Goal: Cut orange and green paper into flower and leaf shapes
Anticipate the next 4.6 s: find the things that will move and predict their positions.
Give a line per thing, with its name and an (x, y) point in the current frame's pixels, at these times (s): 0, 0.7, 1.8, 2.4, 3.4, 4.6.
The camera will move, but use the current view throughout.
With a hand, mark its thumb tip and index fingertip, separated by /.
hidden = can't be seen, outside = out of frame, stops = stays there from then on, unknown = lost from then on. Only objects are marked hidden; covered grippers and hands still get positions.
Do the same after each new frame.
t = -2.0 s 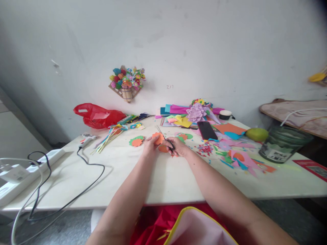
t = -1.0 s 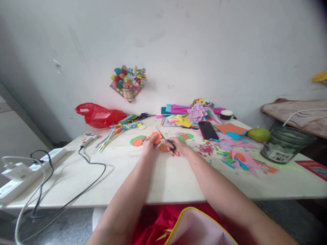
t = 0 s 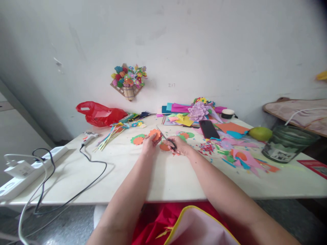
black-handled scissors: (167, 139) (167, 139) (168, 139) (168, 139) (168, 140) (172, 134)
left hand: (157, 133)/(154, 133) (158, 132)/(155, 133) (160, 133)/(157, 134) (160, 133)/(157, 133) (159, 133)/(156, 134) (164, 135)/(161, 135)
right hand: (160, 142)/(166, 144) (161, 143)/(167, 146) (163, 141)/(168, 145) (162, 142)/(168, 144) (162, 143)/(167, 144) (165, 139)/(168, 136)

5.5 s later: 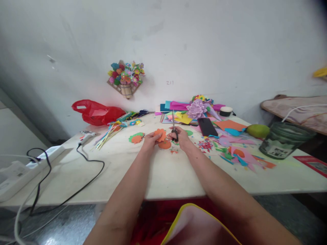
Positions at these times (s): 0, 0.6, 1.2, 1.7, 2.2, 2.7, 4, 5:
scalloped orange paper flower: (160, 135) (159, 135) (162, 137) (164, 145) (166, 148) (162, 140) (160, 136) (161, 141)
left hand: (164, 134)/(161, 134) (163, 133)/(160, 133) (165, 136)/(163, 137) (165, 135)/(162, 137) (168, 146)/(166, 140) (164, 133)/(159, 132) (164, 133)/(159, 136) (164, 133)/(159, 133)

